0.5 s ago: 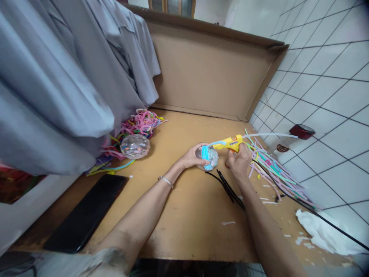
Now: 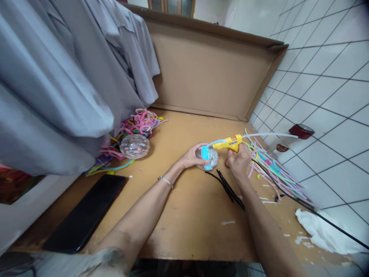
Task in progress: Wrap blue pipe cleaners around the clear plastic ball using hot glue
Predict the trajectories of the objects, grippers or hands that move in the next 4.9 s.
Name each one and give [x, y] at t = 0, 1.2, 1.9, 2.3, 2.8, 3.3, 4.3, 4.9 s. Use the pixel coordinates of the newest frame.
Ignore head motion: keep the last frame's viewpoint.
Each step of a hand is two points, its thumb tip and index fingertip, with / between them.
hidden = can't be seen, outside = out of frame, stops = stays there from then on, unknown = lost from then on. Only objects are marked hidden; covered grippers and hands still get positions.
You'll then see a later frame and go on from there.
yellow hot glue gun: [232, 143] [232, 143] [236, 143] [234, 152] [237, 157] stops
blue pipe cleaner: [216, 142] [216, 143] [215, 141] [217, 140] [225, 148] [234, 161] [229, 168] [227, 171]
right hand: [231, 150]/[234, 152] [232, 150]/[234, 152] [231, 148]/[237, 150] [231, 155]/[238, 155] [215, 151]/[214, 144] [217, 152]/[212, 151] [212, 156]/[210, 157] [211, 156]/[209, 157]

